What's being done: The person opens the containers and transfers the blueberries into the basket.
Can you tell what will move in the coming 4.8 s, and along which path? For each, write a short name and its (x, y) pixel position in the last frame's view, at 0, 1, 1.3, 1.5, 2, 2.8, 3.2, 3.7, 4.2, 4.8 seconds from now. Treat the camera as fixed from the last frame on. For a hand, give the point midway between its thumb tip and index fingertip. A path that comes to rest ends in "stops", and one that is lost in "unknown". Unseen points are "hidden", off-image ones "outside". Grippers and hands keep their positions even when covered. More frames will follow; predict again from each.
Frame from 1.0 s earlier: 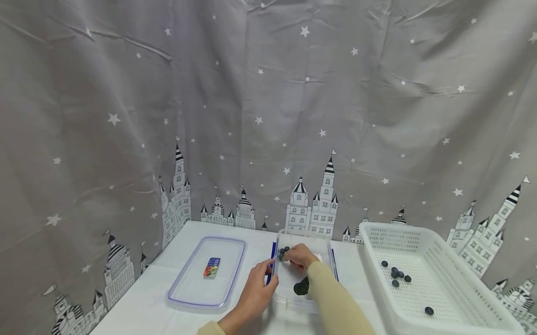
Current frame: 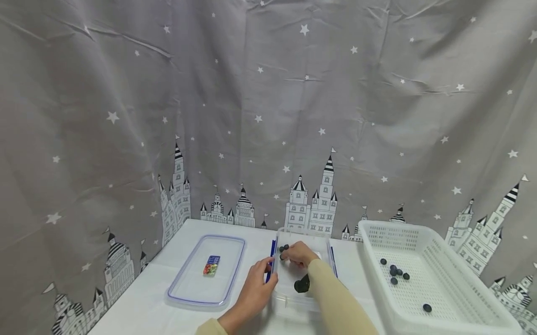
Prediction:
blueberry: (282, 257) (295, 237) (306, 231) (316, 227) (341, 225) (375, 229) (387, 246) (391, 259) hidden hidden
right hand: (275, 259) (285, 237) (296, 230) (306, 227) (331, 225) (366, 228) (379, 250) (386, 258) (371, 245) (339, 225)

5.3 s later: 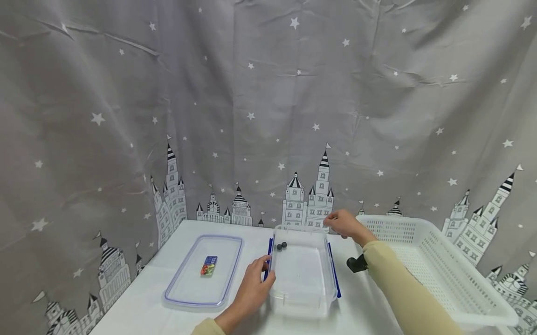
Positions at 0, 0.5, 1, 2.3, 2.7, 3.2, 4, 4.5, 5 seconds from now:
right hand: (313, 222) (295, 226) (284, 234) (277, 247) (276, 248) (276, 249) (275, 249) (277, 252) (280, 243)

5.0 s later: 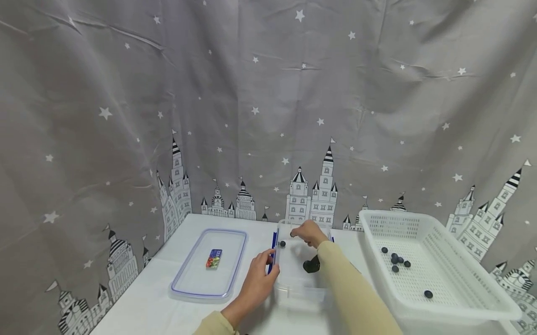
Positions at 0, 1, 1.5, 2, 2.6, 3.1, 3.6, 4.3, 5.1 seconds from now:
blueberry: (292, 234) (322, 216) (351, 213) (372, 217) (388, 231) (392, 245) (387, 259) hidden hidden
right hand: (284, 237) (314, 218) (341, 215) (364, 221) (380, 235) (388, 245) (382, 247) (347, 215) (302, 222)

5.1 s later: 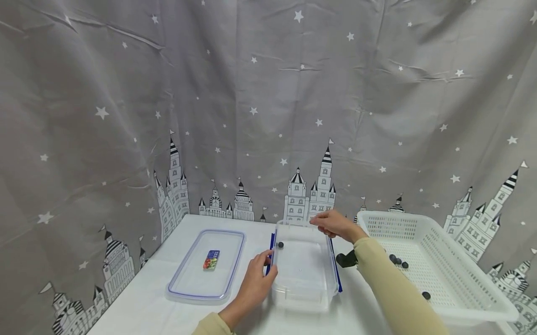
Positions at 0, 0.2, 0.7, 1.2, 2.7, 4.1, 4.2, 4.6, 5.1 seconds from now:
blueberry: (280, 245) (280, 245) (280, 245) (280, 245) (282, 246) (309, 224) (313, 223) (335, 220) (363, 221)
right hand: (300, 223) (292, 226) (282, 234) (278, 241) (271, 249) (298, 228) (303, 226) (324, 223) (351, 222)

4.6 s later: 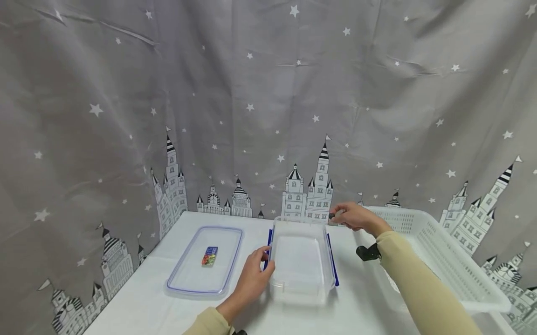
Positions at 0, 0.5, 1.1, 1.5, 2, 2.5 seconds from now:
blueberry: (331, 216) (359, 217) (384, 224) (394, 234) (397, 246) (398, 267)
right hand: (321, 218) (347, 218) (372, 227) (383, 239) (388, 248) (387, 250)

